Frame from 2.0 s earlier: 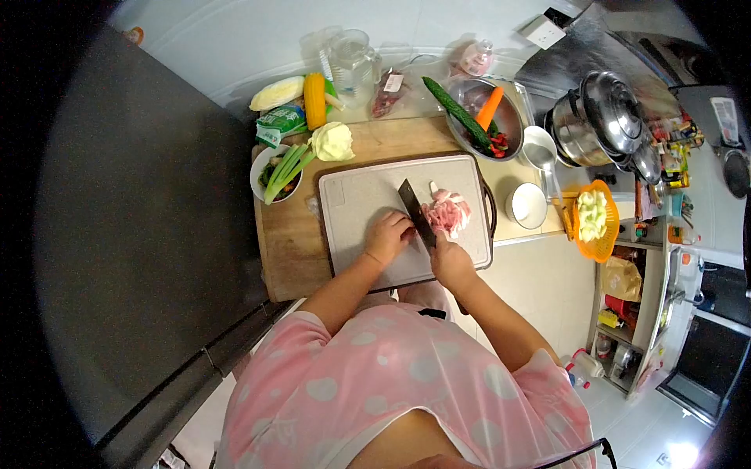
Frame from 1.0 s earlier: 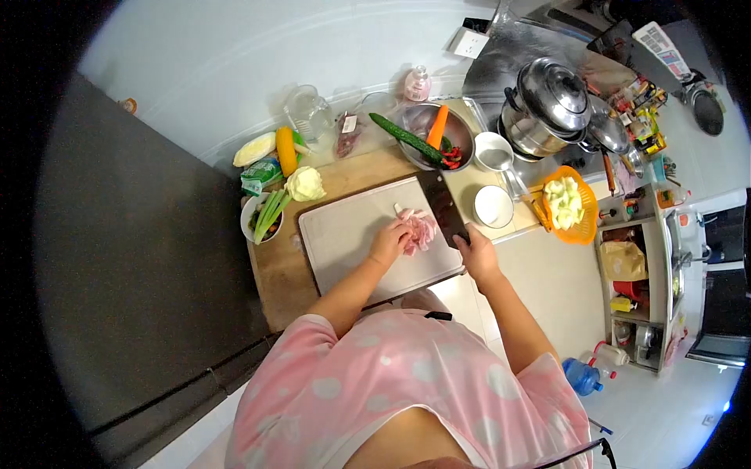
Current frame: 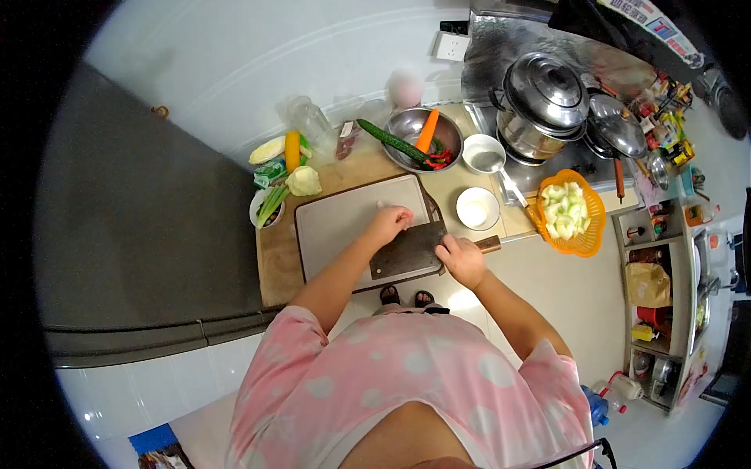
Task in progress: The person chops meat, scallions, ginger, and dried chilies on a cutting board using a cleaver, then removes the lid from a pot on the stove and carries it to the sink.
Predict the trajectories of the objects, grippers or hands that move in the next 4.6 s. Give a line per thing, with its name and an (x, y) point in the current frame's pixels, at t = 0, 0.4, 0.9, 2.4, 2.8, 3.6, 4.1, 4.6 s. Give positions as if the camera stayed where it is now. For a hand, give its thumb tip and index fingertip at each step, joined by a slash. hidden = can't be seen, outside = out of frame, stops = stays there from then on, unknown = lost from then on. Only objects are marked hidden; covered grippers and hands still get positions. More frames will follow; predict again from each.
dark cleaver with wooden handle: (411, 250) (429, 252) (359, 223) (316, 239) (313, 235) (352, 223) (344, 228) (336, 233)
bunch of green scallions: (271, 204) (271, 204) (271, 204) (331, 242) (330, 240) (330, 231) (340, 244) (341, 246)
left hand: (408, 219)/(411, 216) (397, 219)/(404, 212) (287, 220)/(283, 220) (323, 258)/(317, 248) (322, 257)/(316, 249) (325, 230)/(318, 221) (342, 256)/(335, 238) (340, 256)/(337, 247)
right hand: (444, 258)/(442, 252) (465, 261)/(464, 257) (398, 245)/(399, 238) (337, 263)/(337, 251) (335, 263)/(333, 250) (360, 253)/(367, 237) (364, 254)/(365, 245) (356, 260)/(356, 253)

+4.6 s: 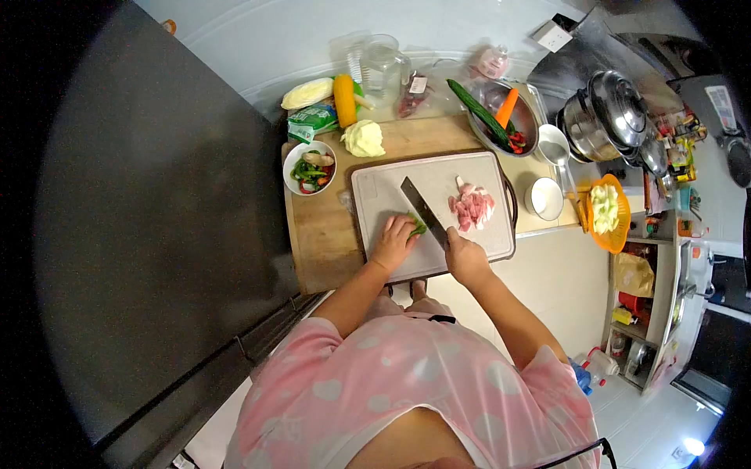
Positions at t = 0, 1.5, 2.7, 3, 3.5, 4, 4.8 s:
dark cleaver with wooden handle: (425, 212) (415, 215) (415, 215) (406, 213) (413, 211) (402, 210) (412, 220)
right hand: (452, 247)/(451, 238) (445, 247)/(442, 236) (439, 246)/(442, 231) (433, 247)/(432, 234) (437, 241)/(440, 230) (431, 245)/(428, 233) (440, 251)/(439, 235)

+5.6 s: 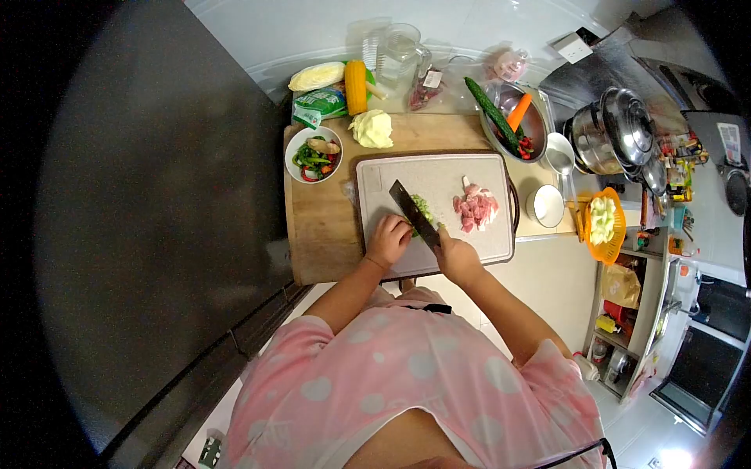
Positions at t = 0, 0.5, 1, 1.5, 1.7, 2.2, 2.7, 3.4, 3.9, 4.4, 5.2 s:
dark cleaver with wooden handle: (415, 215) (410, 204) (414, 202) (412, 219) (402, 212) (410, 212) (400, 212) (400, 208) (402, 208) (406, 220) (405, 221)
bunch of green scallions: (421, 213) (422, 212) (410, 228) (421, 216) stops
left hand: (407, 233)/(407, 229) (409, 235)/(407, 228) (408, 238)/(408, 232) (405, 236)/(405, 232) (404, 236)/(403, 231) (404, 236)/(403, 233) (403, 238)/(401, 233) (407, 249)/(404, 234) (402, 243)/(402, 233) stops
right hand: (441, 248)/(443, 235) (428, 238)/(432, 225) (430, 232)/(436, 221) (437, 253)/(439, 238) (429, 249)/(427, 232) (434, 244)/(437, 230) (426, 248)/(425, 235) (425, 246)/(425, 226) (427, 242)/(427, 227) (433, 256)/(433, 242) (431, 254)/(433, 240)

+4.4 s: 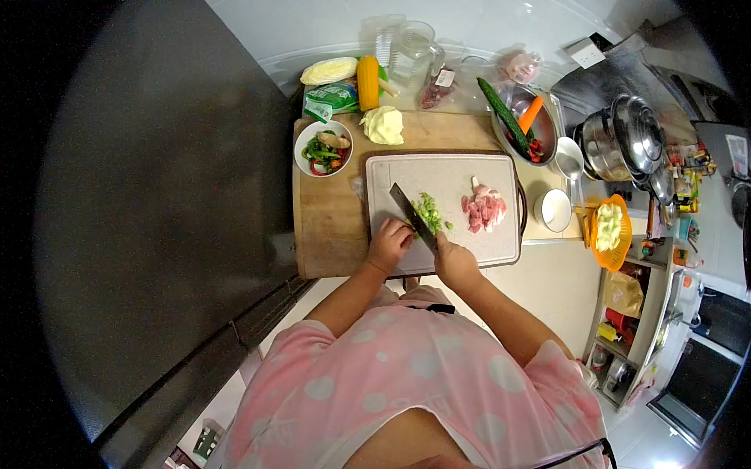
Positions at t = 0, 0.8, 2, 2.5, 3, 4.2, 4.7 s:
dark cleaver with wooden handle: (414, 218) (413, 219) (412, 212) (413, 226) (399, 211) (414, 225) (407, 218)
right hand: (439, 255)/(440, 241) (438, 253)/(440, 239) (433, 244)/(436, 231) (434, 268)/(439, 248) (424, 249)/(423, 238) (439, 261)/(441, 248) (433, 261)/(434, 244)

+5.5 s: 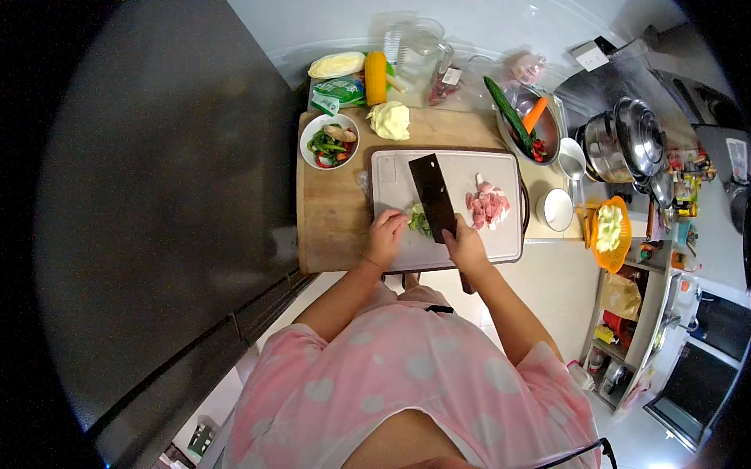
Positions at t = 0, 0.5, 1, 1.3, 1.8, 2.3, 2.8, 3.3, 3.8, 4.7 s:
dark cleaver with wooden handle: (433, 199) (422, 225) (438, 220) (452, 242) (428, 224) (424, 205) (435, 213) (427, 212) (429, 213) (432, 215)
bunch of green scallions: (420, 219) (434, 211) (447, 200) stops
piece of ginger: (340, 132) (340, 132) (340, 132) (340, 132) (340, 132) (347, 136) (406, 215) (407, 233) (408, 224) (412, 225)
left hand: (403, 225)/(407, 218) (380, 217)/(384, 211) (385, 190)/(386, 185) (452, 235)/(459, 233) (409, 177)/(413, 169) (345, 142)/(347, 130) (403, 220)/(407, 210) (410, 246)/(410, 235) (411, 231)/(410, 215) (410, 229)/(413, 223)
right hand: (444, 233)/(451, 220) (451, 254)/(447, 239) (477, 251)/(476, 235) (478, 256)/(477, 247) (467, 253)/(467, 241) (448, 242)/(454, 233) (452, 246)/(457, 231) (447, 247)/(451, 236) (449, 245)/(453, 233) (454, 250)/(456, 240)

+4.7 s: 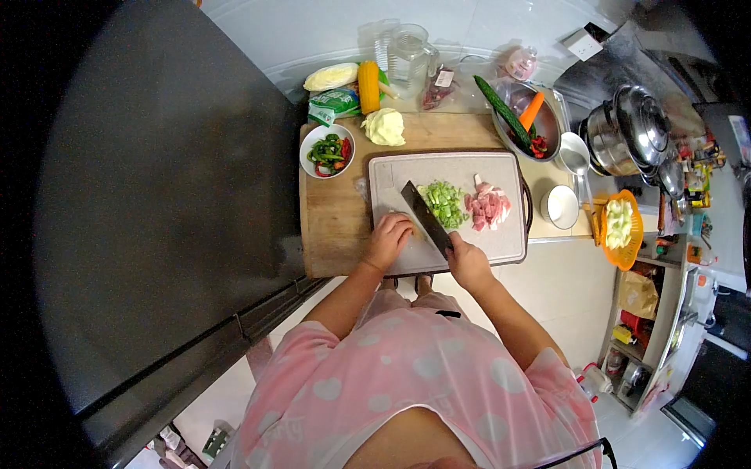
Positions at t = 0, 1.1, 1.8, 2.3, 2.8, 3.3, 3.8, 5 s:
dark cleaver with wooden handle: (427, 218) (425, 215) (422, 224) (412, 214) (408, 206) (417, 221) (398, 204) (403, 210)
right hand: (450, 251)/(453, 242) (449, 249)/(453, 239) (451, 256)/(450, 247) (442, 248)/(440, 236) (436, 238)/(436, 224) (447, 253)/(445, 243) (424, 236)/(424, 225) (433, 244)/(431, 231)

